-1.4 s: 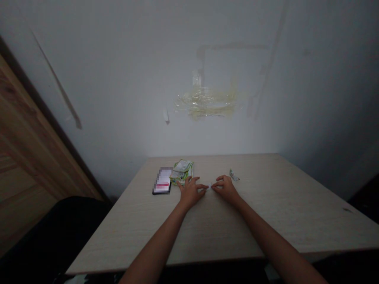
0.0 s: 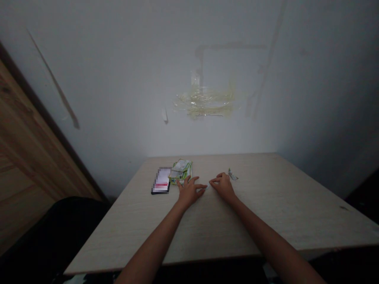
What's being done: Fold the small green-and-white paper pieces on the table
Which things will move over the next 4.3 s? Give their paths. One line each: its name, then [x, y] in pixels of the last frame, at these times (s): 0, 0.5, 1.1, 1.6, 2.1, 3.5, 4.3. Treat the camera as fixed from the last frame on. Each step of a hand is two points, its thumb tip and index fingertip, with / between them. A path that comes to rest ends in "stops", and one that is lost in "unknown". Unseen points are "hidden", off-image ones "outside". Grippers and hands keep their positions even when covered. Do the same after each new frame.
left hand: [204, 191]/[206, 187] [204, 191]/[206, 186] [204, 191]/[206, 186] [203, 189]/[204, 184] [202, 189]/[202, 186] [202, 186]/[201, 187] [201, 183]/[201, 184]

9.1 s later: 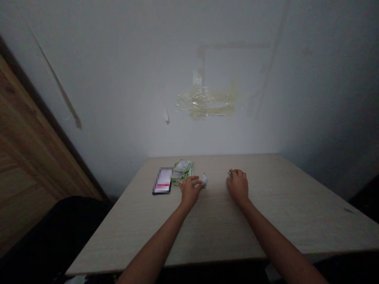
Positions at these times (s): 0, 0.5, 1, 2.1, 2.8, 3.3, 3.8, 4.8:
folded green-and-white paper piece: [230, 174] [226, 176] [219, 179] [214, 183] stops
right hand: [231, 178]/[229, 171] [229, 180]/[225, 175] [221, 180]/[222, 175] [216, 180]/[219, 183] [212, 182]/[215, 185] [210, 185]/[213, 184] [210, 188]/[213, 184] [210, 192]/[211, 177]

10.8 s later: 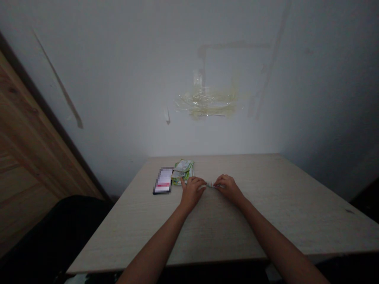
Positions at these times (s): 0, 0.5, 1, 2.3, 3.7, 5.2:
small folded green-and-white paper: [211, 185] [226, 175] [232, 173] stops
folded green-and-white paper piece: [211, 185] [226, 175] [232, 173] stops
green-and-white printed paper sheet: [182, 169] [182, 169] [182, 169] [182, 169] [188, 170] [208, 183]
left hand: [205, 188]/[208, 185] [206, 191]/[208, 188] [206, 191]/[208, 189] [202, 186]/[203, 186] [195, 183]/[193, 179] [208, 192]/[209, 187]
right hand: [215, 186]/[214, 186] [230, 177]/[228, 178] [235, 176]/[234, 177] [215, 188]/[210, 184] [215, 187]/[211, 184] [216, 188]/[214, 185]

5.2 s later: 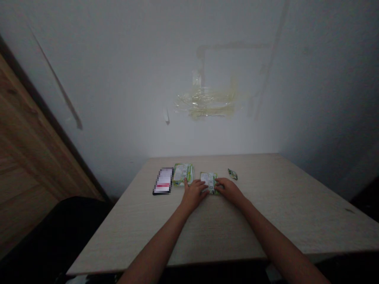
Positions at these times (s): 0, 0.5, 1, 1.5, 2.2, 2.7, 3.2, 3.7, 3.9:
left hand: [208, 192]/[209, 188] [209, 199]/[210, 192] [209, 197]/[209, 193] [207, 192]/[208, 191] [206, 187]/[208, 180] [206, 189]/[208, 187] [206, 189]/[209, 186] [209, 190]/[211, 189] [210, 192]/[212, 192]
right hand: [216, 188]/[214, 185] [219, 192]/[212, 185] [215, 200]/[212, 185] [215, 195]/[212, 188] [214, 185]/[215, 178] stops

